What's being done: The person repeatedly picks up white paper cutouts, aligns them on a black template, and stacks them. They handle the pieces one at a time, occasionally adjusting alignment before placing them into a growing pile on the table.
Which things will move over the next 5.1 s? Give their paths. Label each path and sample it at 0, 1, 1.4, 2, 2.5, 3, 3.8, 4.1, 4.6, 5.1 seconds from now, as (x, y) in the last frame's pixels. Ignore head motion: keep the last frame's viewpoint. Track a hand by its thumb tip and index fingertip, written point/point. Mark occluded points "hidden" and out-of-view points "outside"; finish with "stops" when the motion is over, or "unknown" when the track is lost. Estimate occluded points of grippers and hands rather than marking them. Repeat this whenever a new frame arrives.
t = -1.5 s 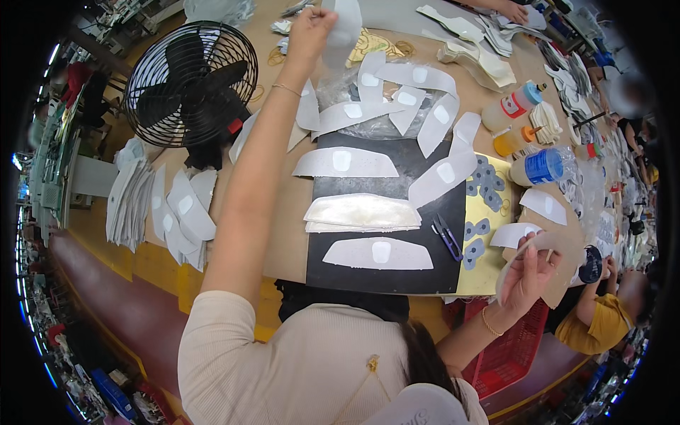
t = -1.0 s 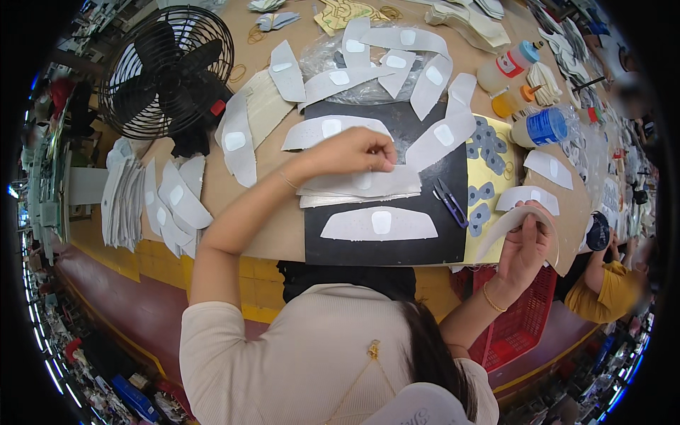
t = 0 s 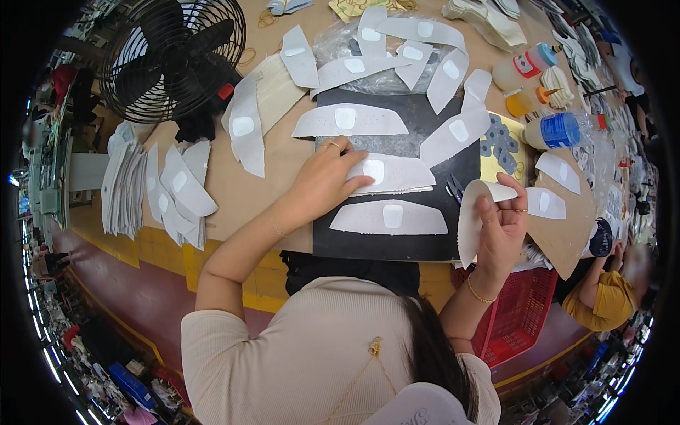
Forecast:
glossy cream cutout: (475, 202) (379, 189) (373, 175) stops
white cutout with square patch: (244, 125) (244, 125) (244, 125) (244, 125) (244, 125) (244, 125) (244, 125) (244, 125) (274, 118) (402, 63)
left hand: (364, 182)/(364, 153) (335, 182)/(335, 196) (330, 170)/(323, 182) (332, 173)/(324, 183) (333, 173)/(323, 183) (325, 179)/(317, 165) (352, 193)/(347, 161) (242, 128)/(230, 127) (260, 104)/(260, 106) (409, 35)/(409, 36)
right hand: (482, 198)/(497, 174) (425, 198)/(428, 206) (419, 178)/(431, 182) (420, 179)/(432, 183) (420, 179)/(432, 183) (414, 178)/(427, 157) (390, 206)/(404, 164) (387, 201)/(403, 160) (391, 199)/(403, 168) (395, 220)/(405, 195)

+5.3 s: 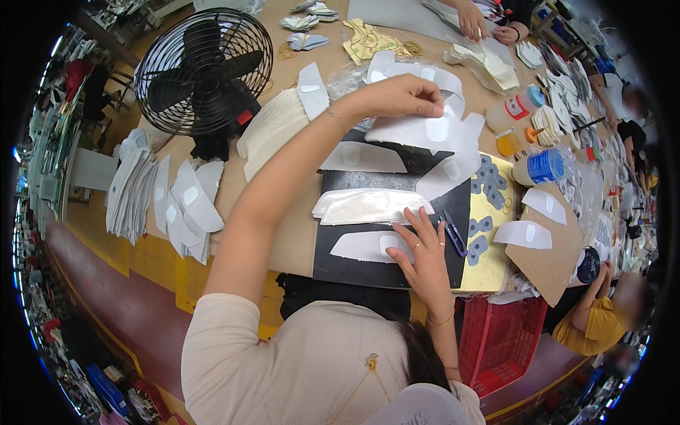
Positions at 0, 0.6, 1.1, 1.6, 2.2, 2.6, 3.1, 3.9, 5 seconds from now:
white cutout with square patch: (427, 131) (399, 128) stops
bunch of cream cutouts: hidden (271, 141) (295, 155) (390, 240) (377, 244) (290, 194) (264, 180) (255, 193) (255, 193)
glossy cream cutout: hidden hidden hidden hidden (401, 256) (385, 285) (385, 237) (432, 266) (442, 253)
left hand: (434, 113)/(433, 111) (260, 170)/(243, 161) (273, 219)/(265, 210) (366, 278)/(378, 229) (360, 255)/(382, 231) (272, 187)/(300, 178) (268, 188)/(256, 169) (318, 178)/(315, 169) (308, 111)/(300, 127)
right hand: (390, 251)/(398, 228) (392, 242)/(395, 221) (357, 231)/(356, 207) (381, 261)/(413, 207) (405, 257)/(419, 253) (442, 286)/(454, 288) (440, 223)/(447, 201) (477, 247)/(477, 233) (487, 239)/(486, 232)

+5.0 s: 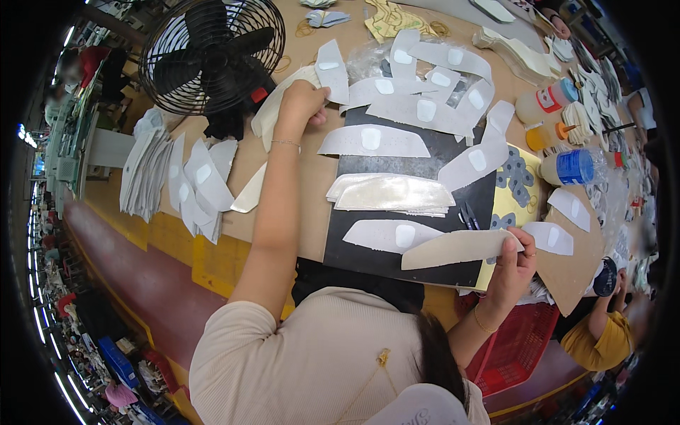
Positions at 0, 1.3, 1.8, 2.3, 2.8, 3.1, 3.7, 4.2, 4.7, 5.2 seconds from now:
glossy cream cutout: (460, 248) (451, 246) (454, 253) (453, 256) (420, 237) (405, 218) (384, 187) stops
white cutout with square patch: (384, 87) (384, 87) (397, 75) (423, 191) (391, 192) (388, 182) (388, 182) hidden hidden hidden
left hand: (327, 89)/(319, 105) (363, 92)/(354, 79) (404, 65)/(395, 55) (407, 173)/(398, 163) (367, 205)/(365, 169) (352, 204)/(363, 163) (342, 188)/(336, 201) stops
right hand: (509, 239)/(509, 230) (497, 237)/(499, 229) (497, 244)/(499, 235) (492, 247)/(494, 238) (481, 237)/(479, 229) (471, 231)/(471, 226) (438, 202)/(443, 204) stops

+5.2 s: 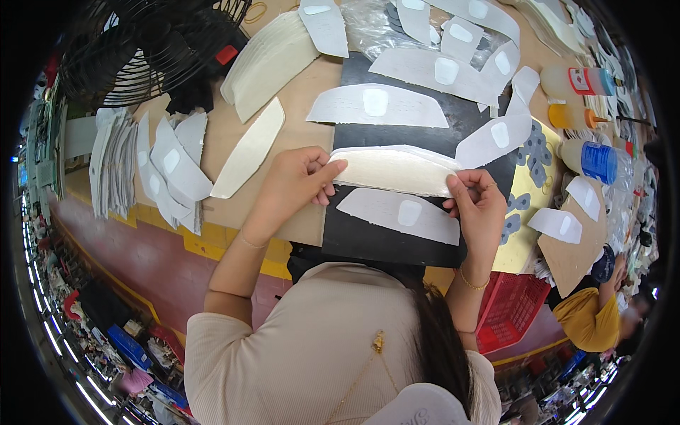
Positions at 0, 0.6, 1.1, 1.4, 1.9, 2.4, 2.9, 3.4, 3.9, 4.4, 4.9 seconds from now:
glossy cream cutout: (395, 171) (393, 173) (418, 180) (418, 180) (387, 186) (412, 201) (419, 206) (426, 208) (416, 203) (516, 221) (482, 245)
left hand: (344, 162)/(332, 178) (336, 166)/(310, 170) (355, 196)/(368, 161) (358, 194)/(371, 163) (339, 175)/(329, 155) (368, 206)/(374, 205) (380, 215)/(380, 215) (375, 213)/(378, 215) (367, 206)/(360, 184) (338, 166)/(341, 145) (447, 219)/(453, 175)
right hand: (451, 176)/(454, 179) (446, 179)/(457, 172) (376, 202)/(391, 154) (415, 201)/(440, 158) (389, 207)/(406, 169) (366, 229)/(393, 211) (394, 226)/(397, 222) (400, 221)/(393, 221) (378, 216)/(377, 213) (549, 252)/(540, 215) (557, 267)/(540, 258)

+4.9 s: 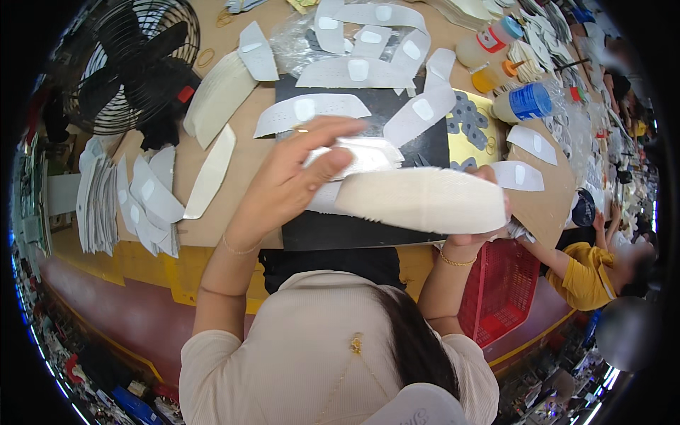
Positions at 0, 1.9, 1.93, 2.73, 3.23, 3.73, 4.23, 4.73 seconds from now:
bunch of cream cutouts: (210, 172) (210, 172) (210, 172) (210, 172) hidden hidden hidden (220, 156)
glossy cream cutout: (422, 200) (385, 242) (383, 242) (333, 137) (347, 151) (388, 179) (229, 201) (243, 216)
white cutout with square patch: hidden hidden hidden (441, 226) (461, 293) (505, 248) hidden hidden
left hand: (359, 166)/(360, 136) (368, 252)/(397, 184) (367, 249)/(392, 181) (306, 127)/(270, 63) (319, 146)/(295, 74) (331, 215)/(335, 184) (223, 223)/(208, 170) (222, 198)/(207, 179)
right hand: (512, 200)/(490, 198) (410, 205)/(414, 202) (407, 208)/(411, 205) (423, 255)/(467, 208) (451, 304)/(463, 296) (503, 249)/(509, 247) (521, 210)/(524, 211) (518, 206)/(519, 207)

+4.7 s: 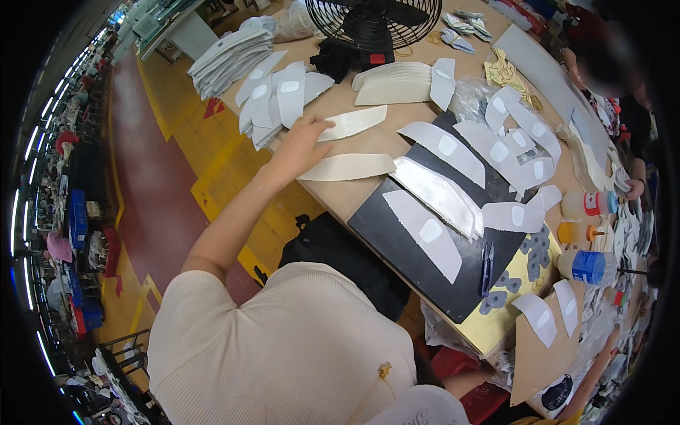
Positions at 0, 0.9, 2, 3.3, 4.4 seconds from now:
bunch of cream cutouts: (351, 123) (405, 128) (449, 148) (455, 166) (456, 180)
left hand: (325, 151)/(326, 129) (401, 110)/(417, 103) (451, 110)/(461, 118) (453, 147)/(476, 132) (456, 230)/(459, 124)
right hand: (511, 354)/(511, 356) (453, 259)/(454, 253) (421, 233)/(439, 212) (410, 247)/(446, 211) (480, 241)/(476, 238)

